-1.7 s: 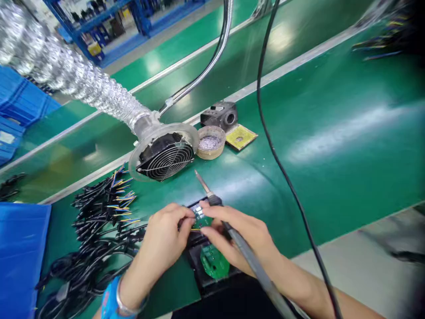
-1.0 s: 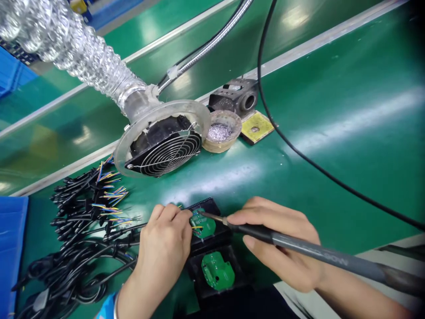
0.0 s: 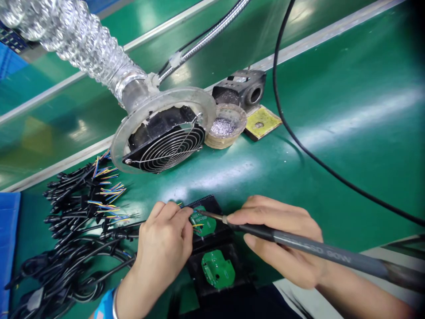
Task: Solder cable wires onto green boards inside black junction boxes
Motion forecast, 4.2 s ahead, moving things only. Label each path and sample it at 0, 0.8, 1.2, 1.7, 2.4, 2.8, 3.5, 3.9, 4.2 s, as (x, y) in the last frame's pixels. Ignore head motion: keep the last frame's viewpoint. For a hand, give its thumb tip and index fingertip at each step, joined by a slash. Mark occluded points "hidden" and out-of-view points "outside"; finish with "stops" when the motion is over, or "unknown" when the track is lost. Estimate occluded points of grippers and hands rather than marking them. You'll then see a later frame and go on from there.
soldering iron: (299, 243) (301, 267) (312, 270) (310, 268) (306, 264) (302, 274) (323, 288) (340, 286) (339, 280)
short black cable with colored wires: (139, 224) (140, 224) (139, 225) (141, 228) (142, 227) (142, 228) (142, 228) (145, 226) (148, 221)
left hand: (183, 217)/(193, 210) (183, 216)/(192, 211) (185, 217)/(193, 211) (188, 217)/(197, 215) (190, 217)/(198, 214) (190, 216)/(198, 212) (195, 224)/(200, 213) (200, 219)/(204, 223) (201, 219)/(205, 223)
right hand: (250, 232)/(229, 223) (257, 246)/(235, 238) (262, 245)/(244, 238) (259, 247)/(242, 236) (258, 246)/(241, 237) (258, 248)/(239, 241) (274, 255)/(259, 242) (283, 250)/(270, 238) (286, 252)/(271, 238)

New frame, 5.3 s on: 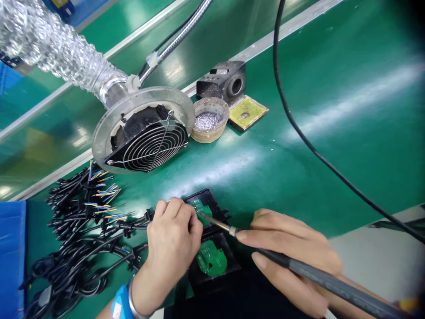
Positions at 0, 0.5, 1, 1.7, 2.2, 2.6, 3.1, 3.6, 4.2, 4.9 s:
soldering iron: (302, 269) (261, 256) (224, 239) (284, 300) (303, 305) outside outside outside outside (333, 293)
short black cable with colored wires: hidden hidden hidden outside (172, 293) (183, 307) (181, 304) (183, 311) (158, 273) (152, 273)
left hand: (190, 212)/(193, 217) (193, 222)/(196, 224) (65, 203)/(69, 194) (151, 290)/(158, 276) (208, 268)/(204, 263) (219, 284)/(216, 291) (214, 272)/(207, 270) (211, 273)/(201, 269) (192, 242)/(200, 244) (191, 241)/(196, 238)
right hand: (262, 246)/(241, 240) (222, 247)/(216, 240) (204, 231)/(195, 221) (212, 263)/(225, 259) (228, 263)/(245, 255) (231, 284)/(245, 263) (234, 280)/(255, 268) (224, 298)/(255, 292) (280, 262)/(294, 270) (265, 268)/(248, 264)

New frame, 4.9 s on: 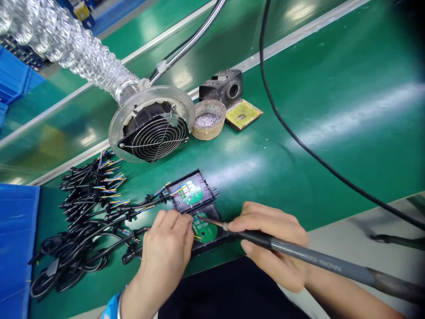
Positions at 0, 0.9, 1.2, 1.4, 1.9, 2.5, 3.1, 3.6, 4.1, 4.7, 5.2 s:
soldering iron: (296, 251) (290, 262) (308, 262) (296, 265) (304, 268) (302, 262) (293, 276) (286, 265) (258, 256) (308, 263) (301, 262)
short black cable with colored wires: (149, 246) (151, 246) (150, 248) (151, 247) (152, 248) (153, 245) (151, 245) (153, 246) (154, 251) (155, 256) (156, 254)
left hand: (186, 223)/(191, 221) (188, 221)/(191, 221) (187, 221)/(190, 223) (190, 226)/(193, 223) (190, 226)/(197, 224) (189, 223)/(197, 222) (188, 223)/(197, 221) (188, 229)/(197, 224) (192, 224)/(196, 225) (195, 222)/(199, 226) (194, 222)/(199, 228)
right hand: (246, 239)/(231, 232) (248, 243)/(230, 240) (267, 248)/(250, 237) (253, 241)/(241, 225) (259, 247)/(245, 233) (254, 245)/(238, 237) (252, 252)/(235, 248) (247, 234)/(238, 221) (228, 223)/(220, 216) (262, 251)/(244, 236) (254, 248)/(236, 238)

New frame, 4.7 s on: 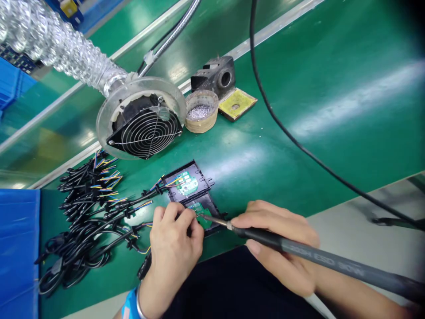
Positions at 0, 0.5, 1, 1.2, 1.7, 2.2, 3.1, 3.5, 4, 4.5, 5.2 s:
soldering iron: (299, 249) (292, 249) (290, 253) (276, 270) (299, 270) (280, 153) (264, 234) (243, 228) (224, 221) (214, 222) (202, 222)
black junction box with green board: (186, 183) (186, 183) (186, 183) (186, 183) (186, 183) (186, 183) (211, 193) (198, 181) (190, 197) (183, 199) (174, 201)
short black cable with colored wires: (144, 196) (144, 196) (144, 196) (144, 196) (144, 196) (144, 196) (172, 214) (170, 218) (160, 216) (152, 223) (137, 231)
short black cable with colored wires: (153, 251) (153, 249) (153, 249) (153, 249) (152, 250) (161, 250) stops
left hand: (191, 215)/(196, 219) (190, 215)/(195, 222) (190, 216)/(194, 222) (189, 216)/(194, 222) (190, 215)/(194, 221) (169, 233)/(157, 188) (194, 215)/(183, 235) (178, 222)/(180, 230) (155, 223)/(161, 220) (146, 239)/(152, 216) (99, 228)/(109, 215)
right hand: (255, 240)/(236, 227) (248, 237)/(229, 229) (249, 238)/(229, 232) (243, 245)/(225, 243) (260, 249)/(242, 246) (235, 136)/(222, 121) (223, 198)/(221, 195) (213, 203)/(206, 196) (210, 204)/(197, 201) unknown

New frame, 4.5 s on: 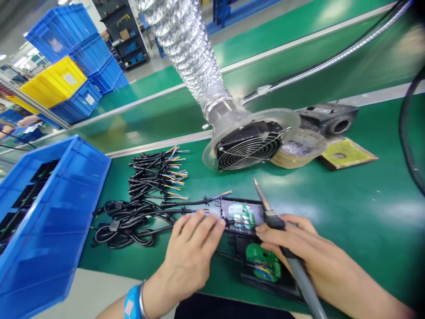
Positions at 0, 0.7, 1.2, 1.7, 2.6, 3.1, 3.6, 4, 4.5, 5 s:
soldering iron: (317, 263) (298, 255) (308, 256) (303, 255) (324, 255) (334, 234) (335, 231) (344, 242) (343, 241) outside
black junction box with green board: (259, 220) (246, 218) (246, 218) (246, 218) (250, 214) (258, 214) stops
short black cable with colored wires: (222, 228) (200, 227) (200, 227) (200, 227) hidden hidden hidden hidden hidden hidden
short black cable with colored wires: (191, 203) (190, 202) (178, 183) (158, 171) hidden hidden hidden hidden hidden hidden
long black power cord: (136, 220) (136, 220) (136, 220) (136, 220) (159, 210) (179, 204) (178, 203) (175, 203) (167, 206) (170, 205)
left hand: (207, 239)/(221, 221) (170, 207)/(181, 200) (201, 188)/(206, 187) (179, 177)/(182, 168) (239, 210)/(235, 209) (271, 205)/(257, 212) (267, 209)/(248, 206) (266, 204)/(252, 216) (246, 200)/(244, 206) (246, 201)/(245, 208)

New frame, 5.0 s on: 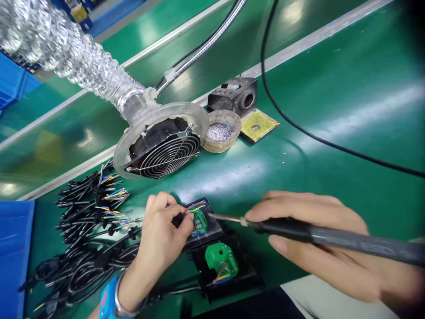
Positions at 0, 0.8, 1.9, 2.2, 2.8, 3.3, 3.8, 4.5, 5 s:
soldering iron: (319, 236) (287, 208) (325, 225) (325, 230) (293, 225) (289, 234) (295, 238) (301, 242) (310, 241)
left hand: (187, 212)/(189, 219) (188, 213)/(189, 219) (189, 216)/(195, 209) (190, 210)/(194, 213) (188, 211)/(190, 216) stops
right hand: (270, 225)/(251, 221) (242, 212)/(219, 216) (288, 225)/(267, 217) (282, 223)/(258, 219) (245, 221)/(224, 218) (245, 226)/(223, 221) (250, 230)/(229, 223) (256, 232)/(234, 225) (262, 223)/(255, 204)

